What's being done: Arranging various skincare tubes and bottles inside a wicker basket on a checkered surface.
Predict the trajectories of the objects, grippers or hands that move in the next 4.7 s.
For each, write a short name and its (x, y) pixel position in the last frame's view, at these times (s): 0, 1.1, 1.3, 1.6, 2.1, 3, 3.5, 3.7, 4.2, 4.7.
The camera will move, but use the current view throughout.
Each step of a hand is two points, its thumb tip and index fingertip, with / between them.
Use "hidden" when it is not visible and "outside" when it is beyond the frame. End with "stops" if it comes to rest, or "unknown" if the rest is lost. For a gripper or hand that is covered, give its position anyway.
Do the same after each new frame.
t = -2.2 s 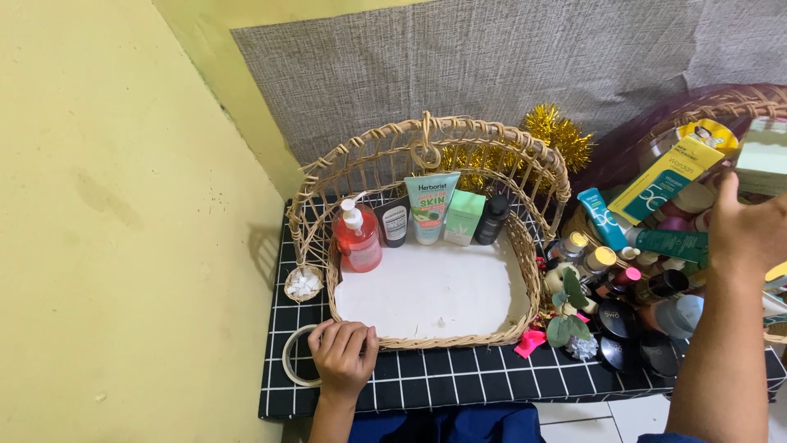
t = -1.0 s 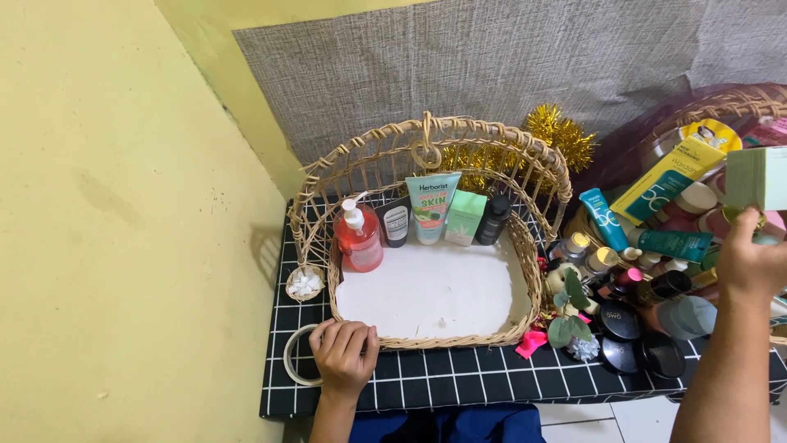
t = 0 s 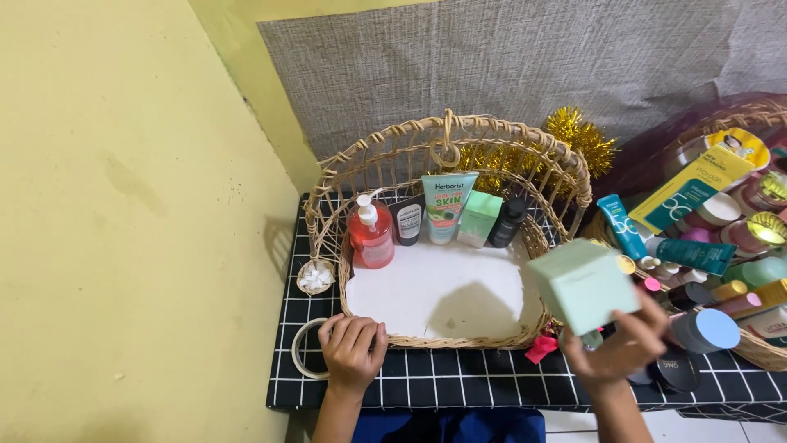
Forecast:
pale mint square box: (583, 287) (432, 272) (434, 274) (431, 270) (424, 268) (421, 263) (418, 258) stops
left hand: (382, 323)/(379, 328) (382, 321)/(378, 330) (384, 322)/(380, 329) (390, 318)/(385, 306) (413, 290)/(408, 271) (406, 290)/(408, 272) (402, 284)/(405, 265) stops
right hand: (573, 323)/(626, 314) (434, 304)/(450, 276) (448, 293)/(447, 271) (451, 285)/(444, 271) (455, 282)/(447, 263) (451, 270)/(441, 266) (451, 270)/(438, 260) stops

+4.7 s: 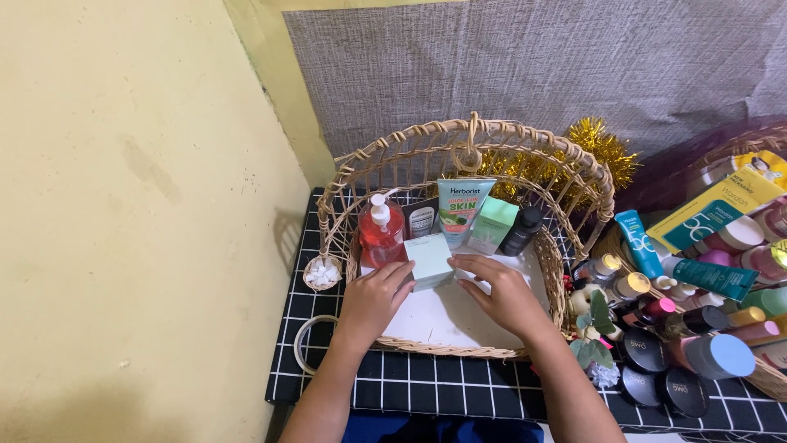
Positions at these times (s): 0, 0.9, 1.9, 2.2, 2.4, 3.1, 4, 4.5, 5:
right hand: (461, 280)/(449, 262) (468, 276)/(450, 271) (468, 281)/(449, 270) (461, 282)/(445, 268) (459, 285)/(439, 269) (462, 286)/(437, 269) (477, 277)/(452, 271) stops

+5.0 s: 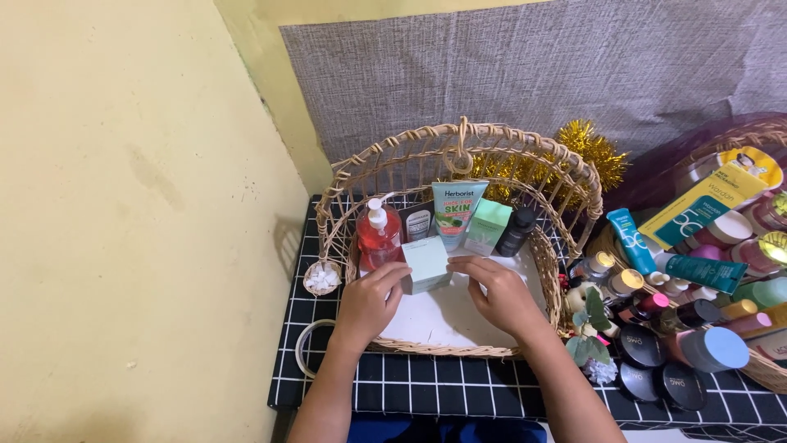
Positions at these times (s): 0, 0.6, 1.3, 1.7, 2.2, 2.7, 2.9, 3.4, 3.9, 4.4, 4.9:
yellow and teal sunscreen carton: (701, 207) (701, 207) (701, 207) (701, 207) (701, 207) (701, 207) (701, 207) (701, 207) (711, 204) (718, 209) (707, 205)
left hand: (395, 282)/(414, 276) (380, 284)/(392, 276) (374, 327)/(376, 314) (372, 326)/(377, 318) stops
right hand: (474, 278)/(448, 270) (478, 271)/(459, 264) (500, 259)/(489, 255) (539, 273)/(534, 264) (747, 275)/(755, 266) (698, 262)/(713, 255) (693, 248)/(715, 246) (628, 249)/(648, 236) (623, 250)/(650, 234) (621, 247)/(654, 238) (620, 241)/(641, 236)

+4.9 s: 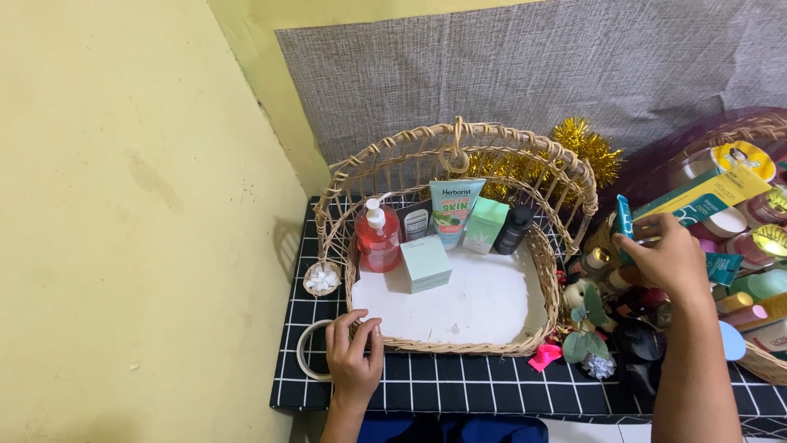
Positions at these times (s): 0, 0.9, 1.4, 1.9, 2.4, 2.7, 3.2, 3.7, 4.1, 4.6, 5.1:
teal SPF 50 sunscreen tube: (623, 226) (678, 209) (554, 250) (470, 233) (465, 249) stops
yellow and teal sunscreen carton: (701, 199) (675, 186) stops
left hand: (375, 326)/(378, 320) (375, 325)/(378, 319) (374, 327)/(378, 319) (377, 326)/(381, 319) (440, 295)/(430, 269) (467, 301)/(445, 257) (457, 295)/(444, 266) (447, 286)/(446, 263) (459, 297)/(449, 257) (453, 288)/(449, 267) (453, 287)/(448, 266)
right hand: (617, 237)/(638, 232) (663, 222)/(670, 209) (545, 259)/(532, 247) (467, 236)/(464, 233) (457, 245)/(459, 239) (454, 249)/(456, 240) (448, 254)/(447, 242) (452, 250)/(454, 242) stops

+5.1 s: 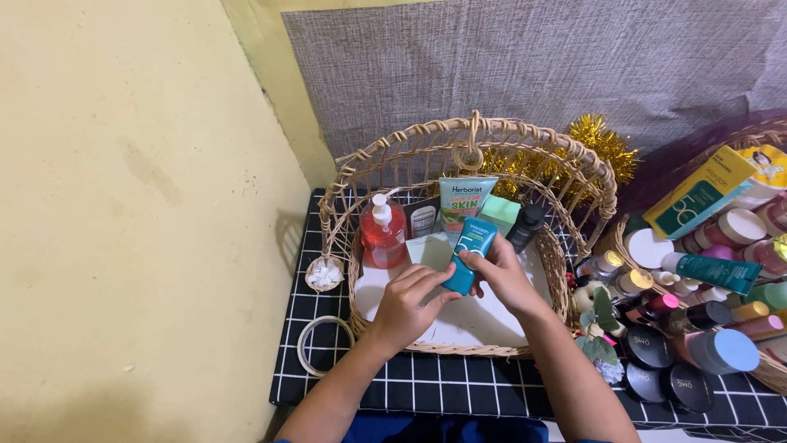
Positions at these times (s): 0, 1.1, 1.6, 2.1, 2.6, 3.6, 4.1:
left hand: (461, 291)/(456, 269) (467, 306)/(456, 271) (456, 292)/(457, 273) (462, 298)/(457, 273) (461, 298)/(459, 277) (461, 299)/(458, 279) (454, 293)/(456, 285)

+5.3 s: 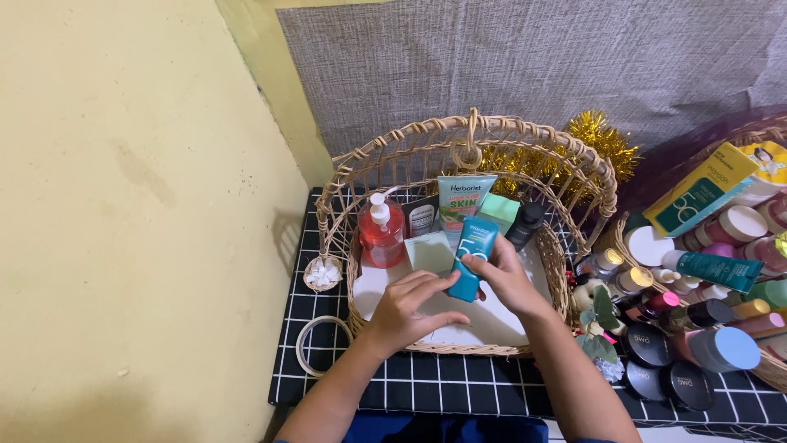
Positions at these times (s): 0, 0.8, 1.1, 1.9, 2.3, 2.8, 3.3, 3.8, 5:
left hand: (467, 313)/(461, 278) (452, 295)/(454, 285) (447, 293)/(458, 279) (449, 294)/(455, 284) (458, 296)/(458, 281) (451, 297)/(458, 283) (450, 294)/(457, 283) (455, 296)/(460, 282) (448, 289)/(458, 270)

